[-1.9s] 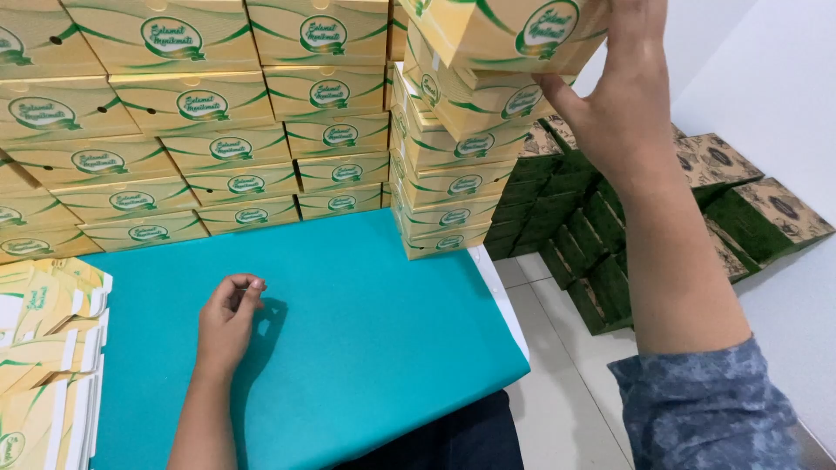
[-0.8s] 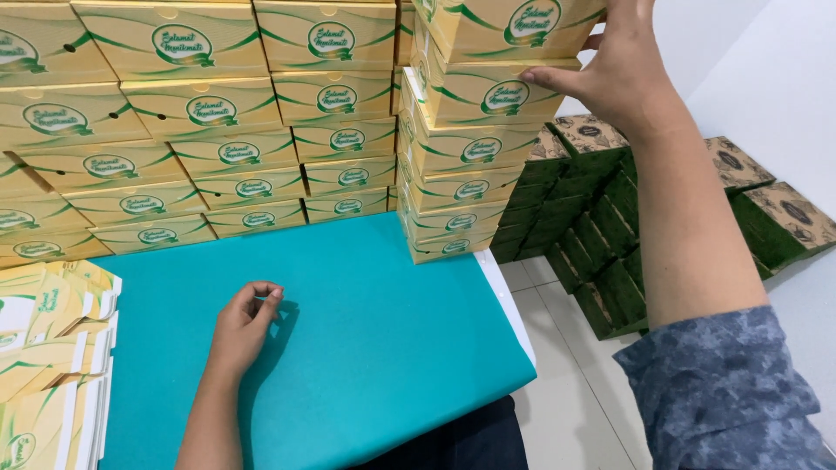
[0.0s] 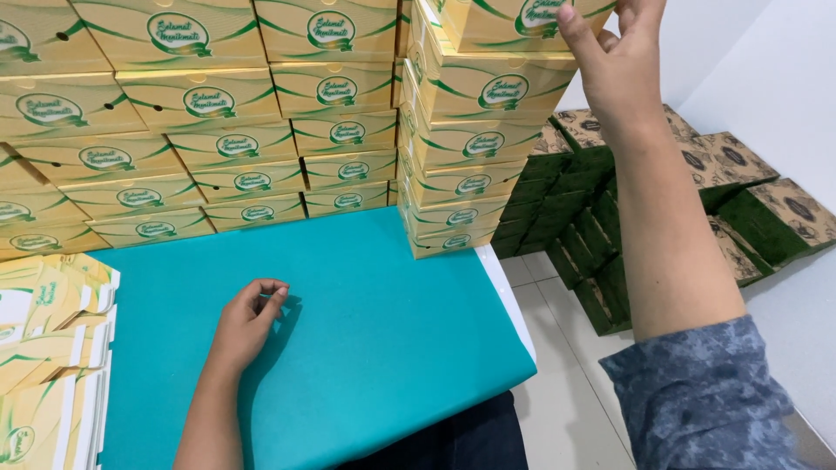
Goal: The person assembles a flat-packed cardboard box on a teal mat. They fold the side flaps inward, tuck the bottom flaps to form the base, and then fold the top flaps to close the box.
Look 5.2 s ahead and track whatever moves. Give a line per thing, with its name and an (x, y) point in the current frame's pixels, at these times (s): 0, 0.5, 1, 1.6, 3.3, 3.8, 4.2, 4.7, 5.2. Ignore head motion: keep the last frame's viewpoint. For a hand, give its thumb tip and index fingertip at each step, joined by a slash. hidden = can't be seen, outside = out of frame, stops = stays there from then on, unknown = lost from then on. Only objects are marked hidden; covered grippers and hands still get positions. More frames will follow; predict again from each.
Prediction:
yellow cardboard box blank: (42, 352) (42, 352) outside outside (311, 355) (305, 339) (310, 330) stops
left hand: (282, 292)/(288, 291) (286, 313)/(286, 299) outside outside outside/(254, 464) (292, 445)/(278, 439) (297, 429)/(304, 389) (337, 447)/(326, 393) (344, 423)/(327, 374)
right hand: (568, 15)/outside (428, 275)/(422, 234) (364, 387)/(353, 349) (362, 386)/(352, 345) (395, 398)/(390, 338) (390, 400)/(387, 390) (372, 404)/(334, 377) (365, 441)/(348, 384) (337, 438)/(326, 378)

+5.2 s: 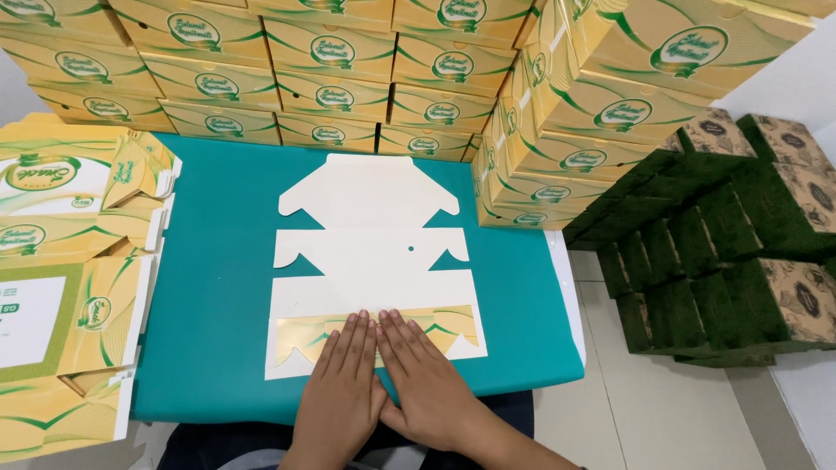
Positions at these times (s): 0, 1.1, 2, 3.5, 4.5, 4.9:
yellow cardboard box blank: (374, 272) (372, 291) (369, 279) (386, 277) (365, 276) (367, 278)
left hand: (381, 377)/(376, 325) (328, 389)/(328, 371) (349, 274)/(346, 249) (326, 366)/(268, 268) (316, 315)/(272, 281) (386, 403)/(355, 334)
right hand: (374, 392)/(374, 328) (432, 367)/(426, 356) (385, 283)/(374, 258) (429, 330)/(476, 266) (375, 357)/(369, 308) (361, 378)/(353, 330)

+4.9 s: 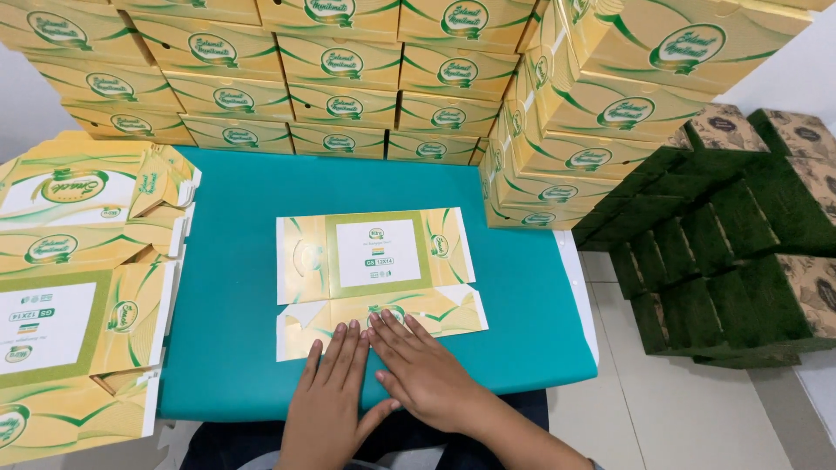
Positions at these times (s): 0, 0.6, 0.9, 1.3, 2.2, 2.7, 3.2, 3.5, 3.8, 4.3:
left hand: (399, 401)/(367, 334) (405, 422)/(376, 336) (424, 411)/(376, 328) (414, 424)/(375, 333) (412, 417)/(357, 324) (408, 414)/(355, 325) (404, 411)/(357, 325) (409, 416)/(351, 323) (410, 415)/(354, 325) (280, 430)/(247, 352)
right hand: (374, 376)/(365, 330) (415, 385)/(409, 332) (407, 380)/(408, 332) (374, 356)/(371, 314) (410, 384)/(425, 325) (405, 394)/(414, 333) (363, 384)/(358, 329) (472, 282)/(493, 250) (470, 246)/(475, 224) (410, 364)/(376, 344)

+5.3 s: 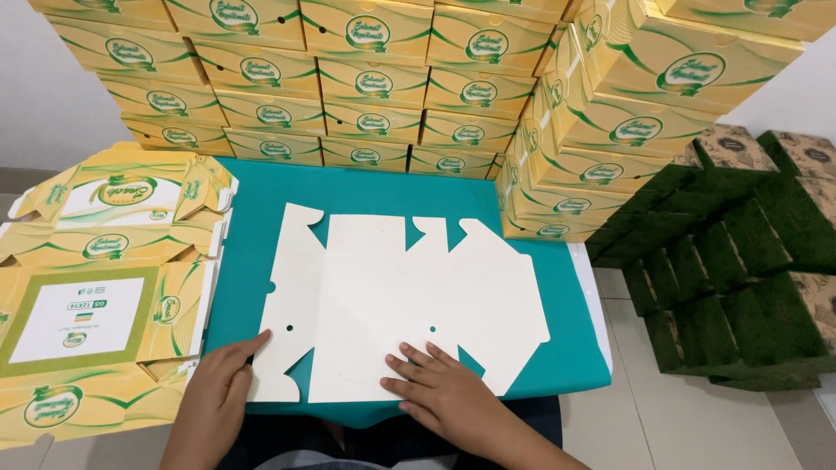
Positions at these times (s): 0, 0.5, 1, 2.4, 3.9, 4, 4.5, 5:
yellow cardboard box blank: (398, 307) (403, 304) (408, 298) (402, 301) (404, 290) stops
left hand: (242, 367)/(269, 336) (270, 342)/(257, 344) (265, 330)/(255, 334) (322, 360)/(291, 312) (316, 357)/(301, 321) (324, 359)/(311, 322) (369, 372)/(323, 326) (366, 372)/(324, 326)
right hand: (401, 407)/(378, 381) (385, 400)/(378, 373) (303, 380)/(291, 337) (295, 406)/(290, 332) (371, 338)/(348, 307) (353, 358)/(335, 328) (349, 378)/(338, 331) (378, 384)/(380, 333)

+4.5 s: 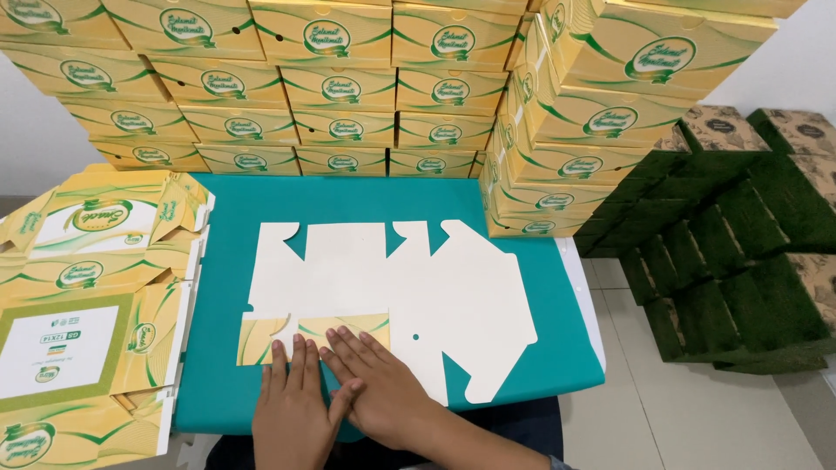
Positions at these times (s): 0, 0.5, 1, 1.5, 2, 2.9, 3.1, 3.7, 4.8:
left hand: (357, 384)/(308, 340) (354, 384)/(309, 340) (399, 359)/(379, 314) (392, 352)/(384, 310) (398, 353)/(388, 311) (402, 347)/(386, 313) (402, 347)/(385, 312) (402, 350)/(385, 314) (460, 394)/(444, 351)
right hand: (333, 394)/(321, 346) (364, 398)/(364, 345) (388, 399)/(379, 353) (424, 403)/(414, 352) (434, 334)/(434, 299) (416, 413)/(425, 344) (402, 404)/(420, 339) (443, 418)/(437, 355) (455, 329)/(460, 297)

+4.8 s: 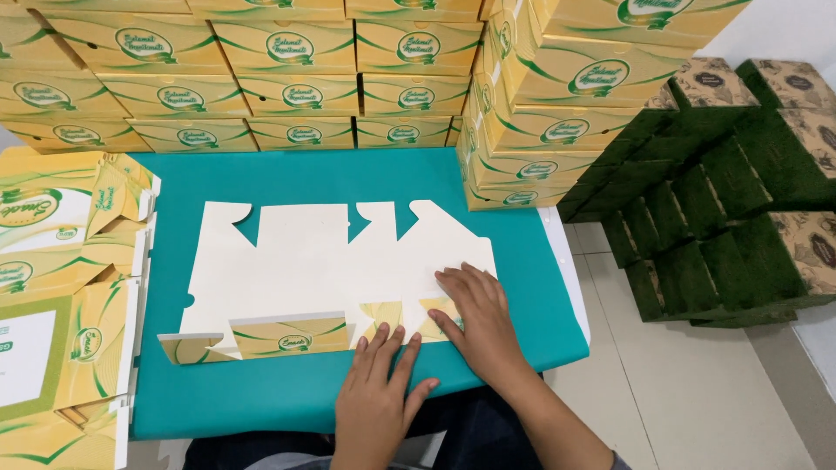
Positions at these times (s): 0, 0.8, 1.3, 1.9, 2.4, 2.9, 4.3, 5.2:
yellow cardboard box blank: (340, 278) (338, 280) (334, 280) (336, 288) (376, 266) (371, 264) (374, 259) (322, 299)
left hand: (438, 380)/(419, 338) (438, 387)/(416, 336) (428, 400)/(414, 345) (340, 383)/(319, 371) (332, 400)/(330, 355) (318, 389)/(321, 382) (376, 409)/(377, 385) (252, 440)/(244, 417)
right hand: (432, 312)/(436, 277) (465, 378)/(460, 322) (504, 325)/(485, 310) (369, 430)/(381, 432) (331, 392)/(343, 390) (337, 389)/(330, 380) (400, 420)/(400, 360) (381, 384)/(364, 345)

